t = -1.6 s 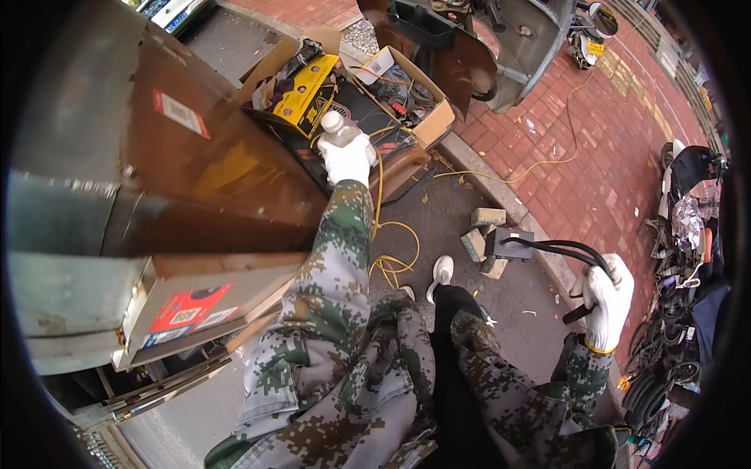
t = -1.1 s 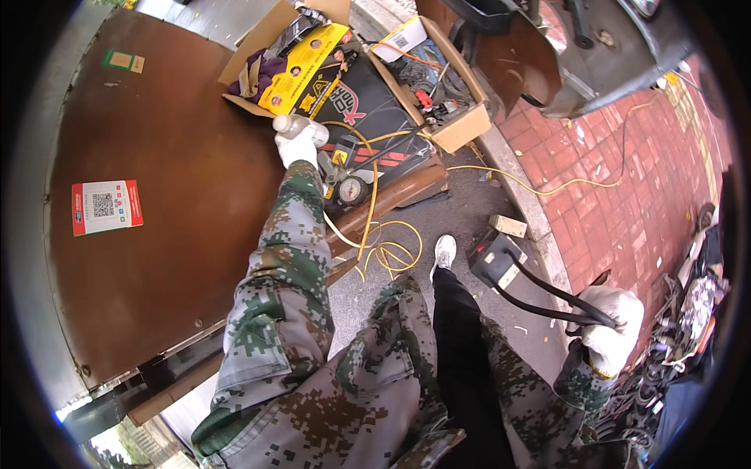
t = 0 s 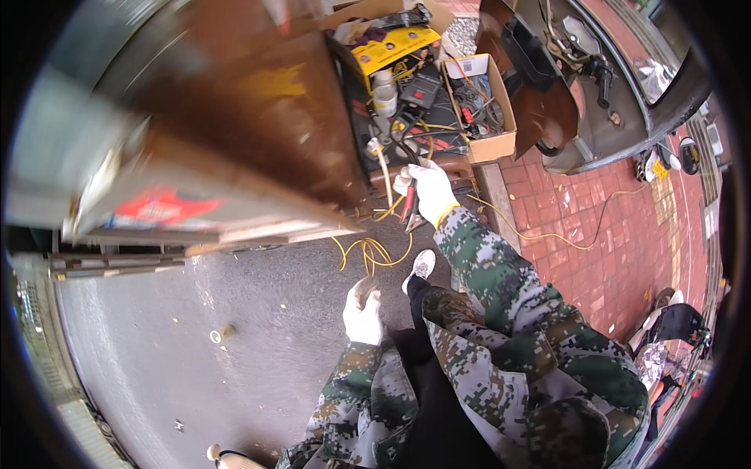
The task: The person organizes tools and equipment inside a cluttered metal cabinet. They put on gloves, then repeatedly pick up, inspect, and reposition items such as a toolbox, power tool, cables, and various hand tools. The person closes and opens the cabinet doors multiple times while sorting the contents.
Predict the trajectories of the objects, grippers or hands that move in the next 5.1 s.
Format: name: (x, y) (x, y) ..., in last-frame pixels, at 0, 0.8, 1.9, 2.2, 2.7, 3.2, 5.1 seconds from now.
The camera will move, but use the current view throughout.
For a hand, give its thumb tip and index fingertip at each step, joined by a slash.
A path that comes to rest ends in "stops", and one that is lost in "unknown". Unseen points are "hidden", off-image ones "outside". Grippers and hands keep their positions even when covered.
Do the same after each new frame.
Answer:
black tray of small parts: hidden (126, 272) (136, 188) (138, 192) (147, 220) (142, 218) (140, 393)
left hand: (376, 291)/(367, 278) (168, 396)/(169, 390) (141, 214)/(142, 212) (139, 226)/(143, 220) (143, 254)/(149, 247) (142, 235)/(148, 230) (136, 386)/(137, 382)
right hand: (409, 165)/(407, 162) (178, 338)/(191, 318) (156, 204)/(157, 205) (155, 215)/(158, 214) (159, 245)/(168, 240) (157, 232)/(166, 220) (159, 386)/(156, 373)

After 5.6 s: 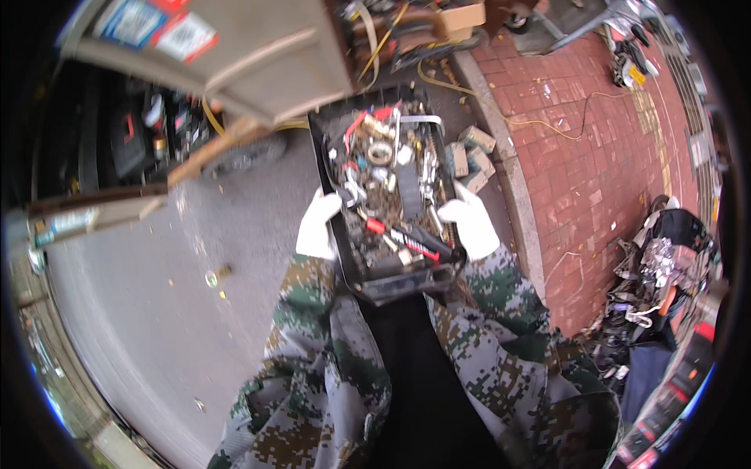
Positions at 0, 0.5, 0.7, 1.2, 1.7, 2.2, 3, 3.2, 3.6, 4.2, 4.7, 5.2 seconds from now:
black tray of small parts: (387, 193) (550, 108) (544, 76) outside outside outside outside outside outside outside outside outside
tire pressure gauge with black hose: hidden hidden (406, 19) (406, 19) (406, 19) (406, 19) (406, 19) (406, 19) (403, 27) (389, 17) (381, 27) (383, 45)
left hand: (338, 199)/(346, 187) (531, 100)/(524, 95) (526, 67)/(517, 69) outside outside (465, 39)/(454, 47) (436, 18)/(429, 26) outside outside outside outside outside
right hand: (445, 208)/(436, 180) (571, 137)/(563, 124) (565, 99)/(557, 90) outside outside (496, 14)/(494, 22) (477, 2)/(474, 1) outside outside outside outside outside

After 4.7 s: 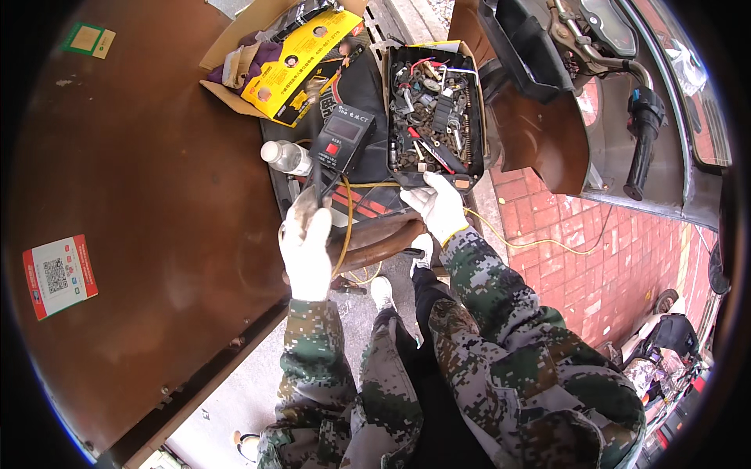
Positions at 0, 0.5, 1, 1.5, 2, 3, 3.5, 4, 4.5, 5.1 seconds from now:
black tray of small parts: (434, 115) (446, 124) (449, 124) (442, 151) (442, 151) hidden hidden hidden hidden hidden
tire pressure gauge with black hose: (311, 199) (321, 215) (321, 215) (321, 215) hidden hidden hidden hidden hidden hidden
blue cordless impact wrench: hidden hidden hidden hidden (179, 234) (179, 234) (171, 240) (164, 306) (162, 331) (162, 341)
left hand: (323, 213)/(313, 194) (321, 259)/(305, 232) (362, 239)/(346, 219) (325, 405)/(321, 388) outside (143, 357)/(150, 351) (141, 337)/(148, 334) (133, 325)/(139, 320) (143, 328)/(147, 326) (148, 337)/(151, 335)
right hand: (433, 173)/(421, 174) (455, 191)/(440, 200) (456, 192)/(445, 202) (404, 331)/(406, 330) (281, 445)/(285, 440) (144, 310)/(148, 302) (136, 269)/(143, 266) (133, 322)/(135, 319) (140, 334)/(142, 329) (151, 286)/(152, 278)

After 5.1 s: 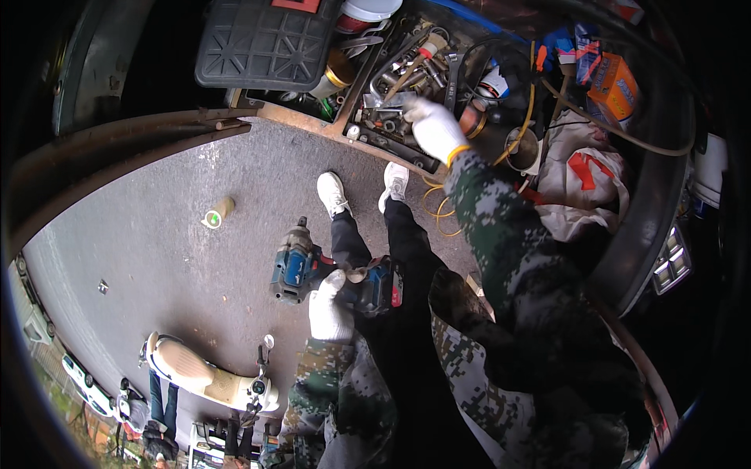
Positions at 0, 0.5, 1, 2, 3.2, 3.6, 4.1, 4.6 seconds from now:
blue cordless impact wrench: (329, 276) (317, 270) (330, 262) (388, 117) (446, 82) stops
black toolbox with red handle: (265, 35) (265, 35) (265, 35) (265, 35) outside (278, 12) (342, 268) (409, 353)
wooden-handled paintbrush: (417, 61) (414, 36) (419, 46) stops
left hand: (336, 276)/(346, 267) (327, 266)/(333, 262) (350, 256)/(358, 251) (466, 109)/(460, 103) outside (141, 7)/(151, 22) (296, 389)/(262, 330) (396, 430)/(371, 401)
right hand: (416, 130)/(407, 108) (431, 36)/(427, 17) (443, 96)/(425, 85) (490, 131)/(485, 120) outside outside (372, 383)/(392, 322) (432, 412)/(443, 393)

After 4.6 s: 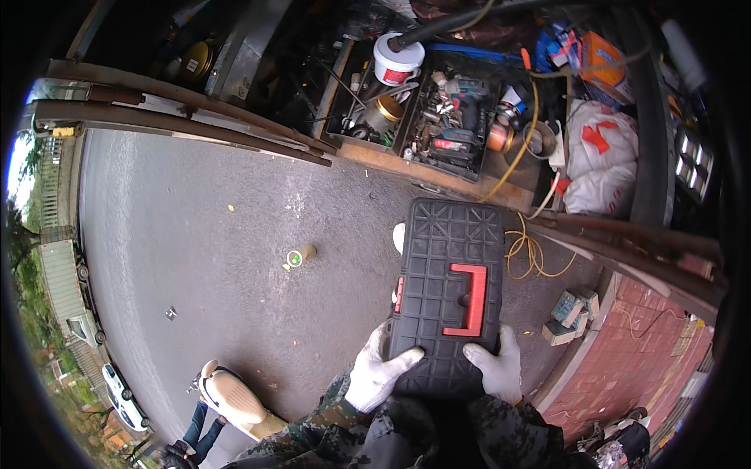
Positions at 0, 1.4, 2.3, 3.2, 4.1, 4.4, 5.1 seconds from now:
black toolbox with red handle: (449, 295) (605, 281) (621, 278) hidden hidden hidden hidden
small gold tin can: (384, 113) (384, 113) (384, 113) (384, 113) (396, 183) (447, 193) (404, 269)
white plastic tub with red label: (398, 59) (398, 59) (398, 59) (398, 59) (398, 59) (398, 59) (381, 170)
left hand: (421, 354)/(401, 324) (601, 291)/(590, 279) (566, 321)/(555, 310) (439, 386)/(436, 379) (425, 391)/(426, 383) (427, 371)/(428, 362) (427, 374)/(429, 365)
right hand: (472, 353)/(485, 331) (605, 300)/(597, 301) (612, 309)/(598, 307) (534, 324)/(535, 316) (387, 244)/(376, 208) (429, 231)/(431, 190) (374, 223)/(372, 185)

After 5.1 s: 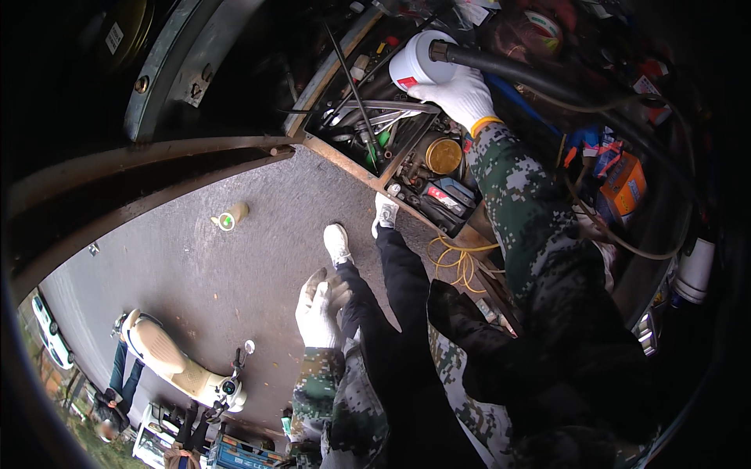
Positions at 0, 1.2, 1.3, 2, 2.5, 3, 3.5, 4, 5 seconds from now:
white plastic tub with red label: (422, 64) (410, 78) (410, 78) (410, 78) (410, 78) (525, 61) (581, 42) (589, 43) (589, 43)
thick black tube: (546, 82) (546, 82) (546, 82) (598, 28) (567, 22) hidden hidden hidden hidden
flat metal file: (397, 106) (397, 106) (397, 106) (397, 106) (397, 106) (397, 106) (397, 106) (377, 117) (464, 154)
left hand: (321, 281)/(320, 271) (357, 224)/(357, 211) (359, 223)/(359, 210) (334, 234)/(335, 221) (346, 236)/(348, 223) (357, 244)/(361, 233) (358, 248)/(358, 235) (394, 213)/(376, 176) (403, 210)/(386, 171)
right hand: (417, 88)/(445, 64) (455, 71)/(451, 66) (474, 66)/(460, 70) (595, 22)/(573, 14) (413, 90)/(452, 32) (522, 117)/(580, 31) (601, 51)/(624, 46) (396, 142)/(401, 123) (497, 170)/(498, 174)

